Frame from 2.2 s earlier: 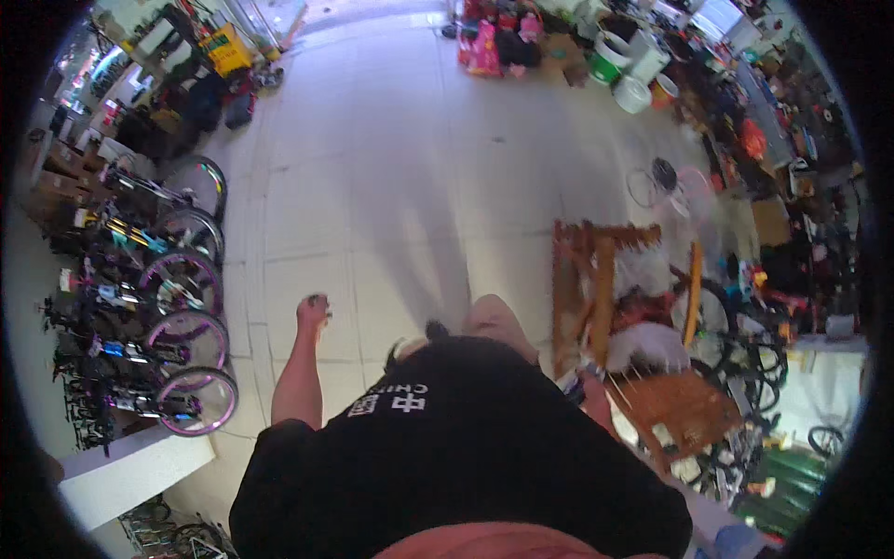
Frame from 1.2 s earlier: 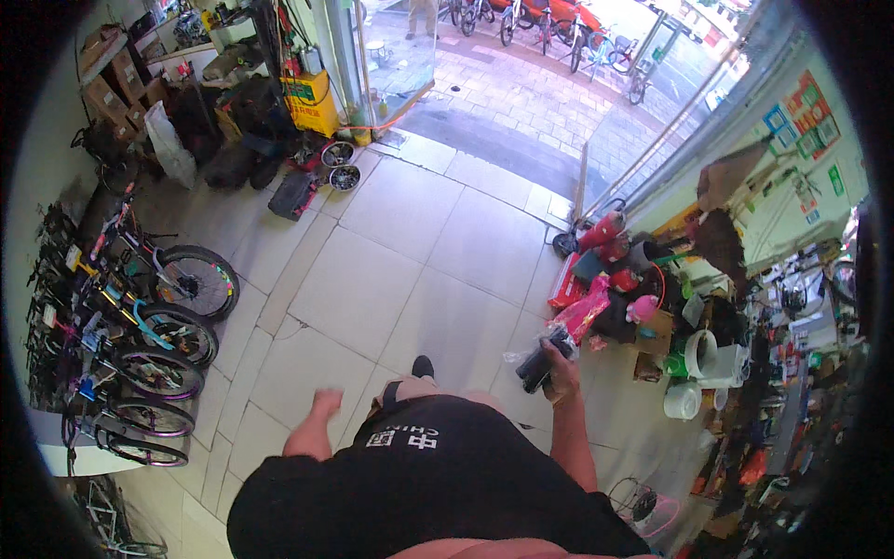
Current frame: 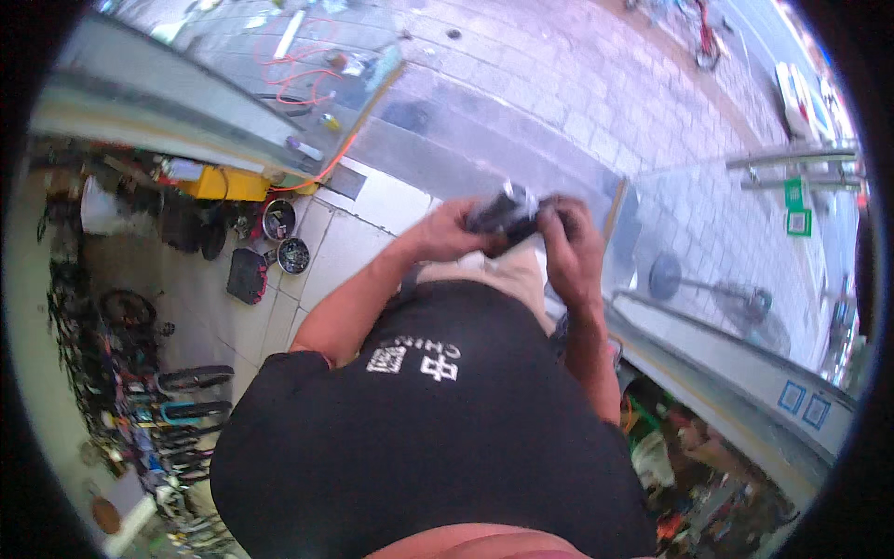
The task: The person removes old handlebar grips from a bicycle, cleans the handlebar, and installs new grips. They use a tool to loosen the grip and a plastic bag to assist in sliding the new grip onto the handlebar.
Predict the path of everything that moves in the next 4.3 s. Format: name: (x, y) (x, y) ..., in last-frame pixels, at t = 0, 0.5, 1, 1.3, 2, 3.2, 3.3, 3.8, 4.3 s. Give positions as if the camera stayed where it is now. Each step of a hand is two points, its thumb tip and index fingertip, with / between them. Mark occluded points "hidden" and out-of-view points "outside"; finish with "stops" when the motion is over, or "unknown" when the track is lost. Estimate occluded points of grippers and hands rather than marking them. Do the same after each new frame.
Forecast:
plastic bag of black grips: (503, 214) (526, 49) outside outside outside outside outside outside outside
left hand: (500, 244)/(505, 222) (530, 64)/(516, 53) outside outside outside (372, 17)/(378, 21) (363, 11)/(367, 16) outside outside/(348, 1)
right hand: (542, 215)/(542, 211) (535, 34)/(534, 37) outside/(550, 6) outside outside outside outside outside outside

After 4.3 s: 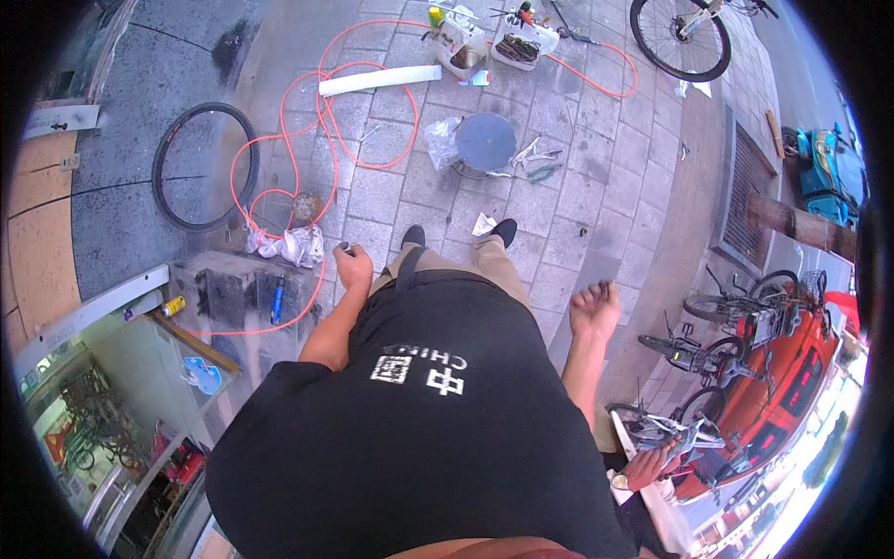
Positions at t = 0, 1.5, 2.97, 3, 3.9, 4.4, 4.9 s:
left hand: (355, 245)/(345, 245) (349, 229)/(344, 231) (491, 62)/(475, 64) (495, 49)/(479, 53) (500, 27)/(494, 40) outside outside
right hand: (613, 281)/(607, 287) (586, 240)/(579, 245) (652, 189)/(646, 197) (656, 178)/(651, 186) (677, 55)/(674, 63) (674, 69)/(672, 78) (755, 29)/(747, 26)

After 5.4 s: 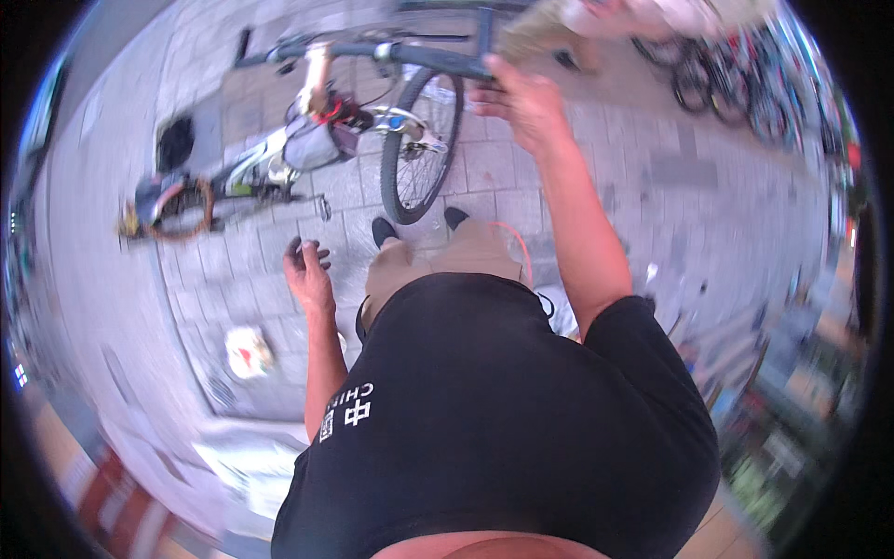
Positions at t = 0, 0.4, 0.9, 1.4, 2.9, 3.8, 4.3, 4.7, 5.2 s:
white and black mountain bike: (319, 143) (307, 135) (294, 127) (280, 140) (272, 141) (312, 140) (314, 134) (314, 127) (314, 122)
black handlebar bar end: (485, 35) (485, 35) (457, 45) (441, 44) (383, 62) (484, 99) stops
left hand: (306, 243)/(300, 238) (471, 8)/outside outside outside (375, 5)/(367, 24) (480, 40)/(455, 66) stops
right hand: (489, 61)/(485, 71) (456, 73)/(447, 86) (521, 201)/(508, 203) (574, 287)/(565, 292) (552, 233)/(544, 234) (447, 149)/(426, 147) (447, 136)/(431, 132) (446, 136)/(430, 135) (448, 136)/(439, 133)

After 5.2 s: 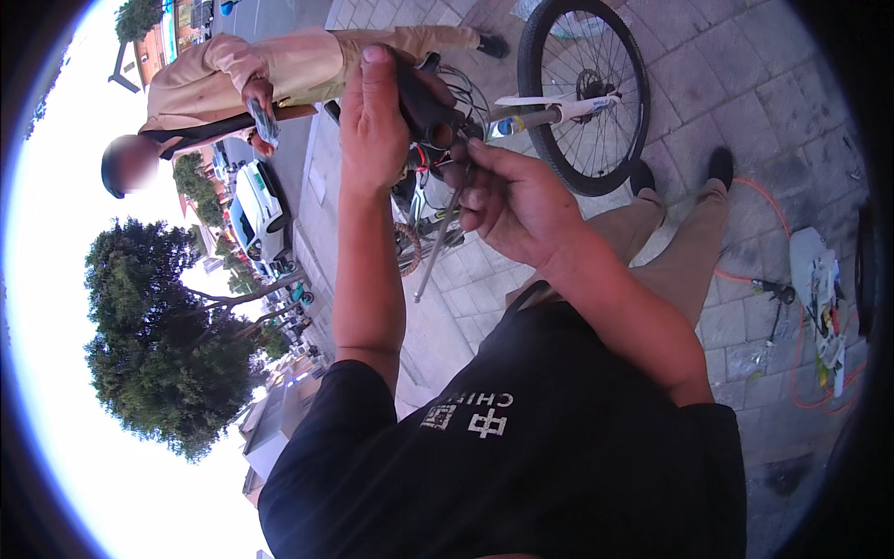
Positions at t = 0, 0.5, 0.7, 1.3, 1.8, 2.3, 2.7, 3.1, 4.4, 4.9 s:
white and black mountain bike: (468, 133) (404, 189) (399, 205) (425, 183) (410, 188) (401, 196) (378, 198) (383, 192) (424, 169) (429, 169)
long metal hex key: (443, 231) (538, 185) (532, 179) (556, 178) (566, 170) (577, 171) (518, 183) (509, 190) (535, 119) (511, 178)
black handlebar bar end: (420, 101) (411, 51) (408, 45) (434, 73) (434, 73) (434, 73) (426, 54) (453, 57) (437, 74) (434, 72)
left hand: (370, 48)/(419, 65) (433, 19)/(441, 50) (437, 18)/(451, 46) (368, 108)/(375, 91) (439, 115)/(410, 83) (441, 115)/(425, 87) (449, 44)/(493, 75) (482, 39)/(507, 90) (467, 63)/(477, 97) (463, 51)/(480, 94)
right hand: (482, 142)/(458, 154) (510, 114)/(494, 125) (500, 125)/(495, 139) (509, 121)/(509, 121) (525, 118)/(523, 121) (534, 116)/(530, 116) (507, 155)/(493, 152) (496, 164)/(489, 160) (526, 94)/(529, 81) (521, 216)/(532, 221)

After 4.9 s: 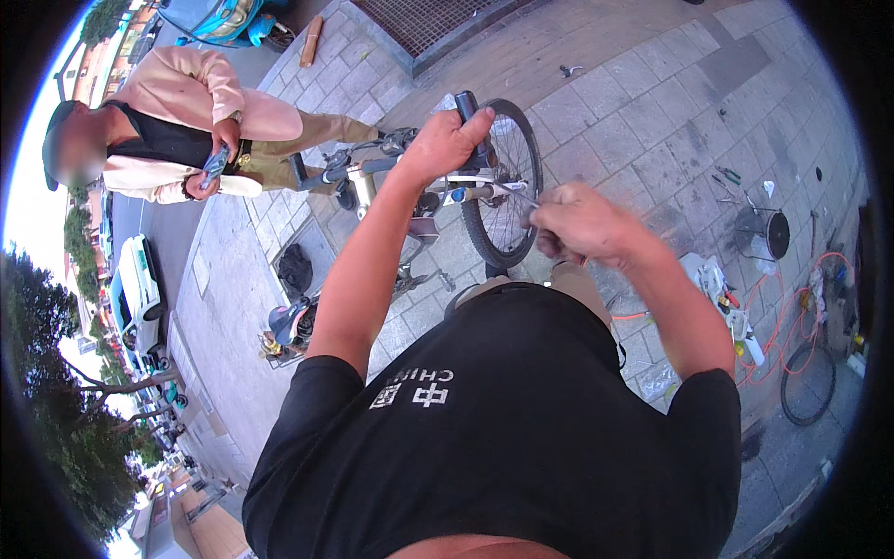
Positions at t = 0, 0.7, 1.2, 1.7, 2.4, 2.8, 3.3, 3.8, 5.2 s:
white and black mountain bike: (405, 217) (403, 215) (394, 226) (363, 251) (365, 249) (356, 260) (383, 240) (388, 240) (401, 161)
long metal hex key: (520, 197) (498, 171) (504, 209) (508, 104) hidden hidden hidden (439, 130) (646, 300)
black handlebar bar end: (472, 123) (483, 127) (485, 128) (496, 126) (531, 201) (343, 223) (358, 140) (363, 137) (328, 165)
left hand: (494, 114)/(483, 149) (501, 121)/(483, 156) (500, 114)/(484, 147) (458, 114)/(461, 120) (546, 207)/(508, 160) (363, 192)/(376, 194) (371, 130)/(367, 142) (375, 132)/(367, 142) (341, 148)/(336, 151)
right hand: (531, 220)/(529, 229) (491, 167)/(495, 167) (518, 222)/(538, 218) (489, 139)/(508, 146) (538, 237)/(563, 222) (479, 184)/(504, 168) (450, 156)/(452, 142) (440, 164)/(458, 173) (641, 301)/(640, 302)

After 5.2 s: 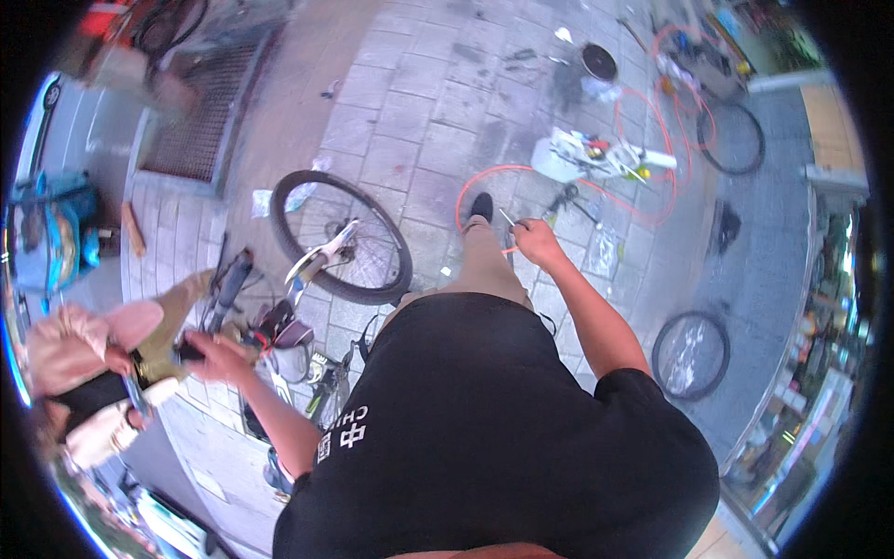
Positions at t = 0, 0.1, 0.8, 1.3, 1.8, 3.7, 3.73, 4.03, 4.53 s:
long metal hex key: (510, 221) (509, 210) (442, 79) (411, 41) (376, 79) hidden hidden hidden hidden
black handlebar bar end: (191, 349) (197, 360) (407, 78) (399, 27) (368, 67) (379, 55) (382, 53) (406, 50) (392, 137)
red utility knife: hidden hidden hidden hidden hidden (594, 149) (597, 140) (607, 63) outside
left hand: (189, 330)/(190, 333) (205, 325)/(203, 327) (428, 78)/(428, 82) (414, 29)/(408, 37) (380, 76)/(375, 80) (388, 68)/(380, 70) (393, 66)/(384, 68) (420, 56)/(409, 64) (407, 128)/(407, 145)
right hand: (505, 226)/(509, 226) (516, 219)/(515, 219) (464, 87)/(460, 100) (517, 40)/(512, 60) (539, 125)/(538, 134) (593, 146)/(599, 154) (595, 140)/(599, 147) (613, 73)/(607, 69) outside

